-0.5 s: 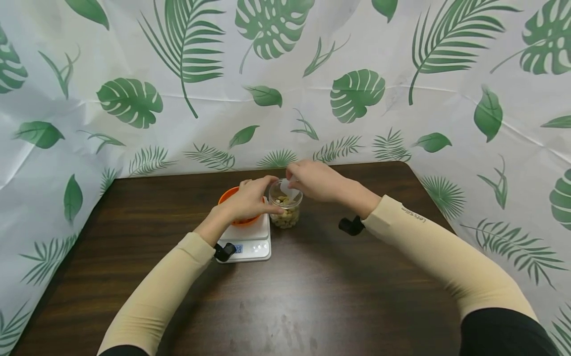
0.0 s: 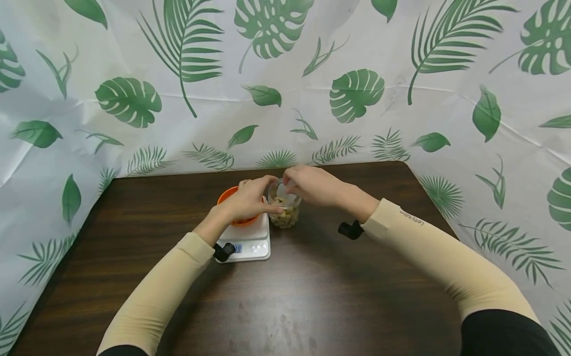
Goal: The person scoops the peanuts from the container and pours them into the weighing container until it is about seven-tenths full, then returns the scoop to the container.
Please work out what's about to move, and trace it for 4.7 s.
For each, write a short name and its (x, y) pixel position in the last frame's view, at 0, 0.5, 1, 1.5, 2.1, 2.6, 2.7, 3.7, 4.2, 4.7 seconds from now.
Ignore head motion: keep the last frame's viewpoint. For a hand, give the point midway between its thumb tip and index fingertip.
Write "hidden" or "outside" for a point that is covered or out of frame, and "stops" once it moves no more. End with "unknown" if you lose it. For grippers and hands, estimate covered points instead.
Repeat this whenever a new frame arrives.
translucent plastic scoop: (285, 190) (287, 189) (286, 188) (287, 186) (291, 185) (292, 185) (293, 185) (297, 182) stops
right hand: (296, 188) (300, 184) (301, 184) (304, 180) (312, 179) (313, 180) (313, 180) (319, 177) (325, 173) (325, 175)

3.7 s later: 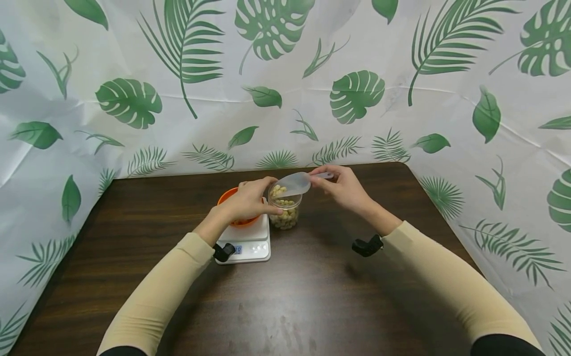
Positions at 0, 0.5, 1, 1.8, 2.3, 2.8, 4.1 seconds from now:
translucent plastic scoop: (297, 183) (299, 179) (300, 181) (278, 181) (270, 187) (279, 181) (289, 193)
scoopful of peanuts: (278, 191) (277, 187) (278, 188) (255, 191) (246, 204) hidden hidden
left hand: (291, 195) (287, 195) (279, 194) (249, 203) (247, 207) stops
right hand: (320, 178) (325, 174) (325, 176) (302, 175) (290, 182) (301, 176) (307, 186)

